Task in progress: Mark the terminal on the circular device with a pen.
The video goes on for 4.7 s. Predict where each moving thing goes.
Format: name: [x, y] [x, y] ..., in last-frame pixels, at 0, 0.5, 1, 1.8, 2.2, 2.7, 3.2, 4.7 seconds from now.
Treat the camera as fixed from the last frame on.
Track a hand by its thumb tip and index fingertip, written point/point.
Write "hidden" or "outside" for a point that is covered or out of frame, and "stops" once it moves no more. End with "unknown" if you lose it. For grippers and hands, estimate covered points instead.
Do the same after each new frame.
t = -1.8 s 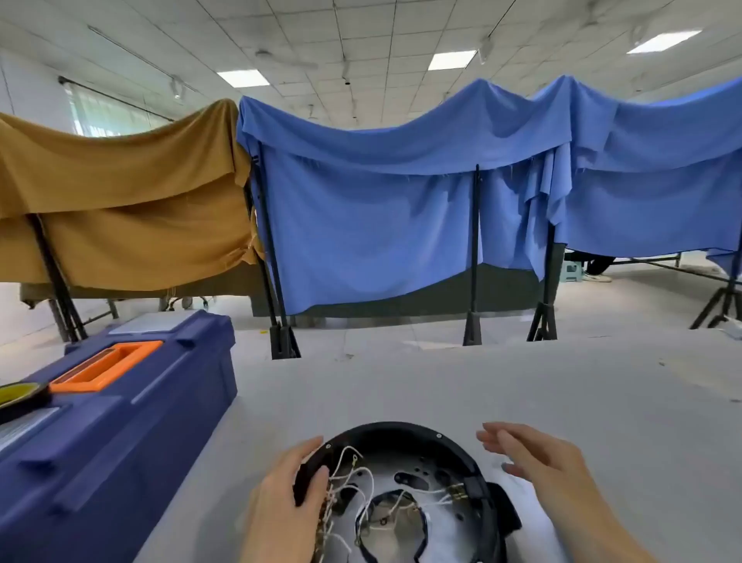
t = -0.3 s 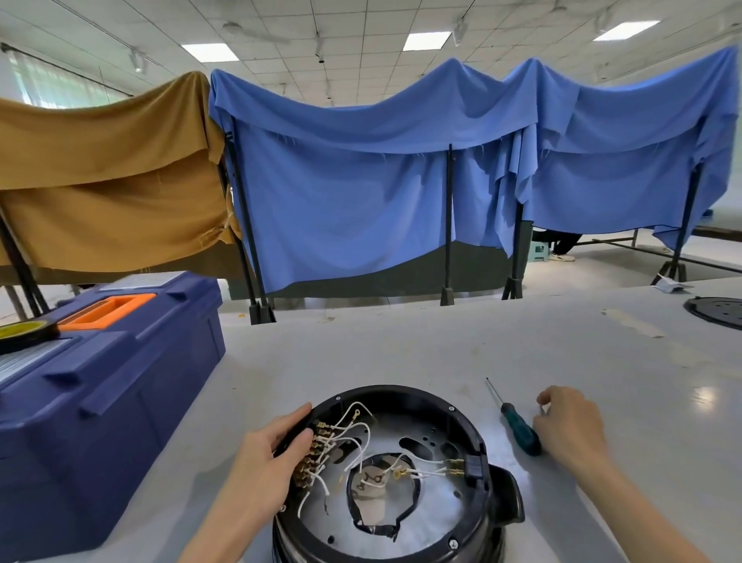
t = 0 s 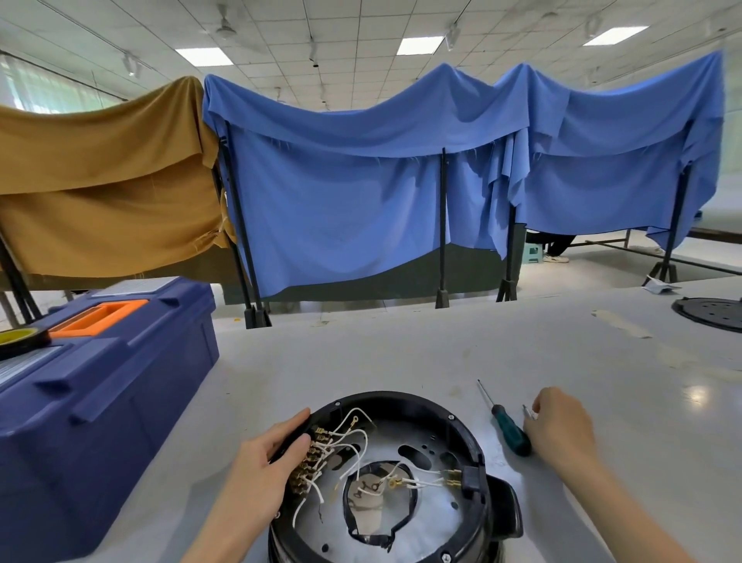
round black device with wiring: [390, 488] [390, 489] [383, 491] [375, 489] [375, 489] [374, 494] [375, 492] [350, 485]
silver pen: [529, 413] [502, 368] [418, 382] [439, 380] [437, 381] [442, 383] [443, 383] [441, 440]
left hand: [310, 441]/[315, 411] [308, 441]/[312, 409] [394, 420]/[415, 409] [416, 456]/[437, 467] [409, 456]/[432, 460] [421, 446]/[429, 458] [423, 449]/[430, 459] [391, 416]/[399, 420]
right hand: [538, 421]/[541, 425] [505, 365]/[512, 372] [415, 380]/[408, 375] [406, 373]/[415, 386] [405, 373]/[414, 387] [408, 377]/[417, 387] [409, 375]/[416, 388] [421, 417]/[448, 450]

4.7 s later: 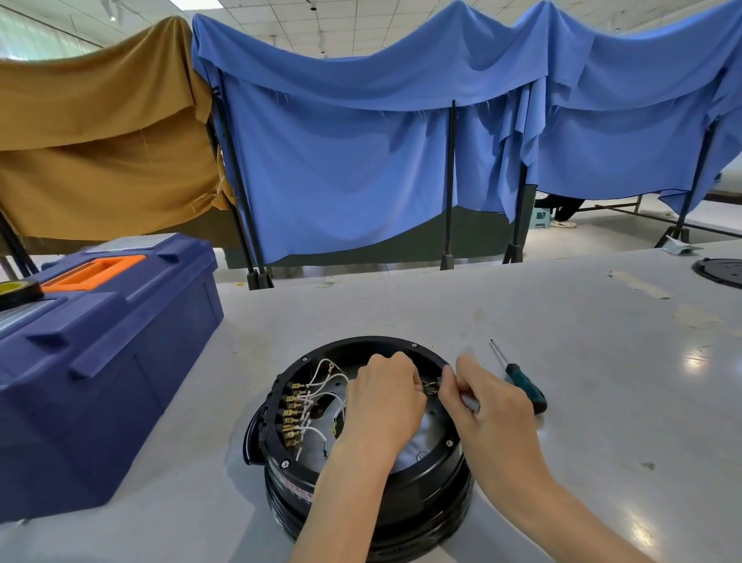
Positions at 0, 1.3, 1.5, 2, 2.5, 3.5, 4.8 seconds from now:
silver pen: [461, 397] [453, 405] [453, 405] [471, 396] [475, 390] [449, 358] [451, 363]
left hand: [406, 374]/[413, 377] [413, 377]/[413, 377] [412, 375]/[414, 376] [407, 376]/[414, 375] [404, 372]/[409, 371] [409, 378]/[420, 374] [386, 362]/[395, 367]
right hand: [439, 375]/[470, 407] [442, 393]/[452, 411] [439, 390]/[451, 410] [451, 371]/[480, 408] [456, 367]/[493, 403] [420, 362]/[420, 354] [420, 361]/[418, 354]

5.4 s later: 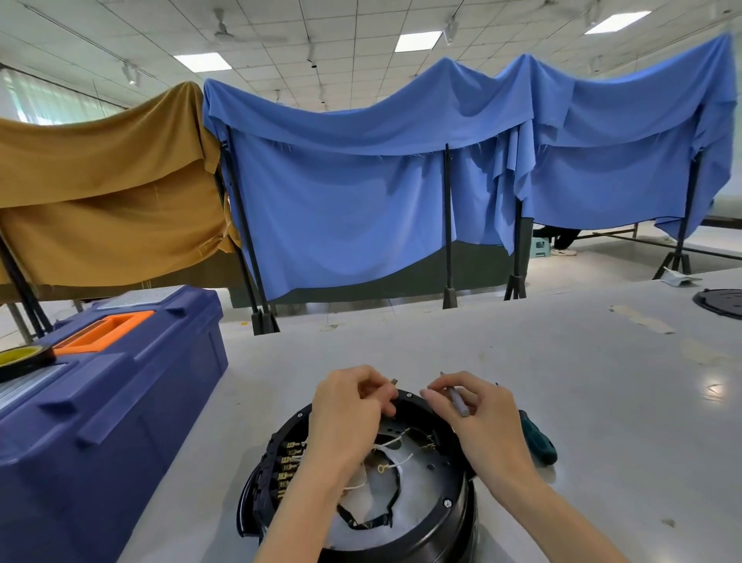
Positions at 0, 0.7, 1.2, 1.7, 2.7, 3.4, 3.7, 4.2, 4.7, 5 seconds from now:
round black device with wiring: [364, 485] [363, 470] [363, 463] [364, 479] [403, 517] [412, 517] [412, 517] [408, 519] [412, 513] [410, 504]
silver pen: [456, 398] [450, 359] [432, 366] [428, 389] [434, 370] [377, 383] [372, 396] [363, 419] [381, 404] [412, 393]
short white wire with brass terminals: [403, 389] [417, 349] [396, 373] [379, 380] stops
left hand: [389, 385]/[400, 395] [367, 384]/[365, 360] [367, 388]/[367, 368] [342, 390]/[331, 382] [336, 411]/[356, 438] [340, 407]/[360, 420] [342, 408]/[359, 427] [344, 408]/[356, 434] [354, 405]/[367, 423] [375, 398]/[380, 409]
right hand: [421, 394]/[425, 393] [433, 375]/[435, 365] [415, 364]/[420, 363] [407, 408]/[406, 398] [401, 371]/[405, 387] [352, 362]/[348, 391] [350, 436]/[352, 420] [361, 437]/[346, 434] [352, 412]/[359, 409] [390, 418]/[391, 406]

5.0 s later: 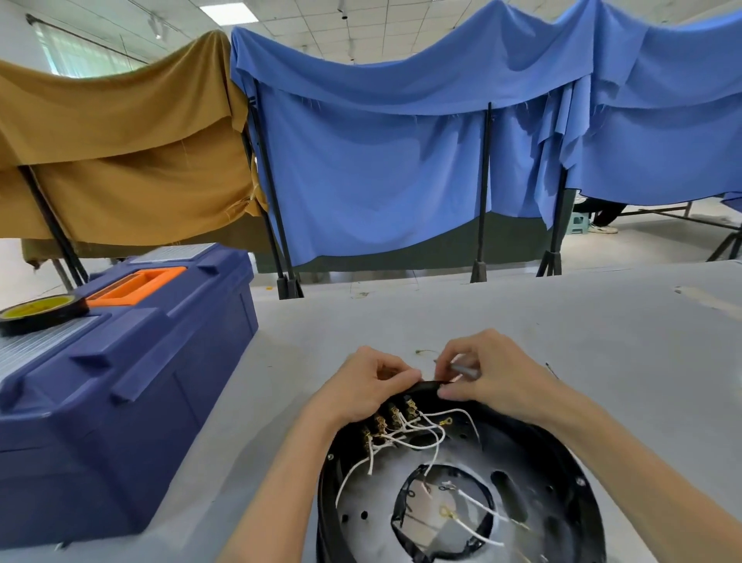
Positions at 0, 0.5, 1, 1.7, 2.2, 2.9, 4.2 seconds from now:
round black device with wiring: [458, 488] [429, 497] stops
silver pen: [464, 370] [487, 392] [460, 360] [459, 372] stops
left hand: [420, 372]/[424, 384] [424, 396]/[409, 374] [467, 414]/[428, 440] [433, 412]/[427, 446] [433, 418]/[433, 449] [434, 419]/[428, 443] [429, 415]/[427, 444]
right hand: [438, 395]/[440, 382] [456, 408]/[487, 391] [441, 342]/[458, 369] [441, 357]/[469, 382] [449, 363]/[468, 380] [450, 362]/[471, 382] [454, 362]/[476, 383]

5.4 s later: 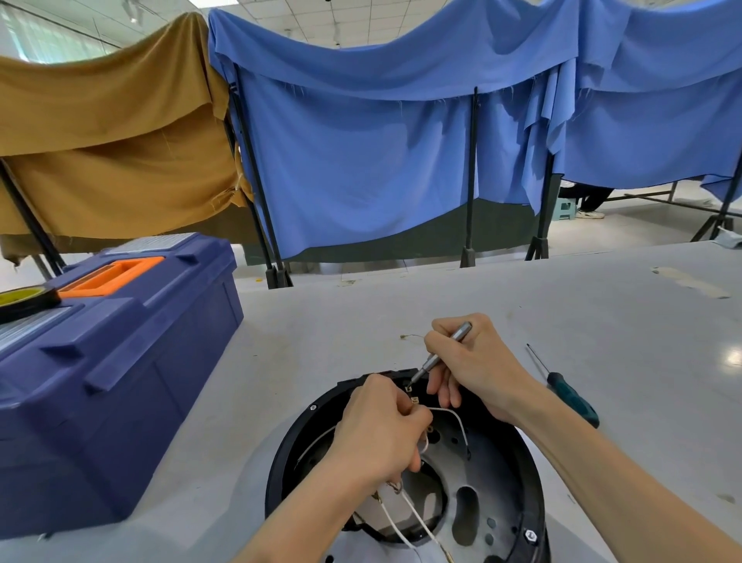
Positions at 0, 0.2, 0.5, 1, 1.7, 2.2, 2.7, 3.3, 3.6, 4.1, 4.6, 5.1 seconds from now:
round black device with wiring: [406, 478] [405, 478] [404, 475] [406, 474] [406, 473] [407, 480] [410, 485] [410, 490] [407, 485] [407, 485] [412, 461] [406, 472]
silver pen: [442, 352] [441, 353] [446, 346] [450, 339] [451, 343] [448, 340] [459, 352] [456, 345] [464, 333] [475, 332] [459, 359] [458, 358]
short white wire with brass terminals: [423, 439] [421, 438] [416, 409] [411, 380] [425, 389] [423, 404] [429, 470] [418, 475] [423, 474] [381, 304] [362, 327] [342, 333]
left hand: [416, 406]/[416, 440] [415, 403]/[410, 432] [417, 373]/[424, 402] [406, 347]/[416, 367] [407, 356]/[403, 369] [427, 394]/[386, 409] [377, 413]/[386, 408] [392, 454]/[404, 435] [384, 432]/[394, 437] [353, 328]/[348, 321] [339, 335]/[326, 328] [318, 322]/[321, 316]
right hand: [432, 344]/[452, 361] [431, 344]/[451, 360] [433, 338]/[442, 356] [436, 312]/[428, 353] [435, 317]/[432, 351] [416, 311]/[408, 367] [424, 398]/[420, 388] [412, 376]/[410, 374] [415, 325]/[414, 354] [429, 327]/[437, 347] [403, 365]/[427, 378] [403, 366]/[427, 378]

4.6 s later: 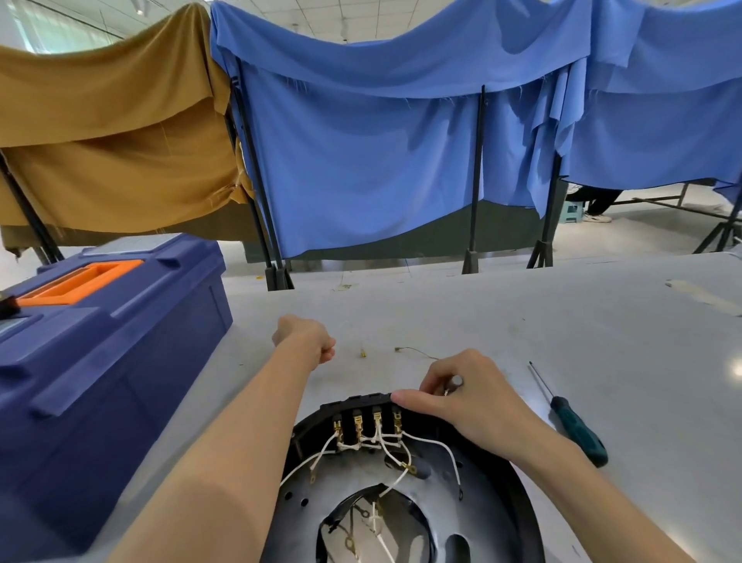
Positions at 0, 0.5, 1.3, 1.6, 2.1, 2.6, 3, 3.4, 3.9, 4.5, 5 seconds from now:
round black device with wiring: [397, 499] [389, 512] [393, 524] [398, 524] [398, 522] [396, 521] stops
silver pen: [453, 384] [452, 384] [424, 344] [419, 357] [410, 372] [404, 379] stops
short white wire with brass terminals: [352, 340] [329, 348] stops
left hand: [328, 347]/[316, 338] [304, 334]/[309, 326] [387, 440]/[390, 427] [391, 439]/[394, 431] [385, 436]/[395, 434] [371, 454]/[378, 458] [391, 432]/[399, 420] [376, 428]/[389, 431] [367, 437]/[387, 439] [369, 440]/[384, 447] [373, 441]/[386, 447]
right hand: [391, 390]/[417, 404] [390, 391]/[417, 403] [423, 300]/[391, 359] [402, 340]/[396, 377] [383, 367]/[403, 396] [379, 373]/[405, 395] [386, 372]/[412, 392] [385, 379]/[410, 396] stops

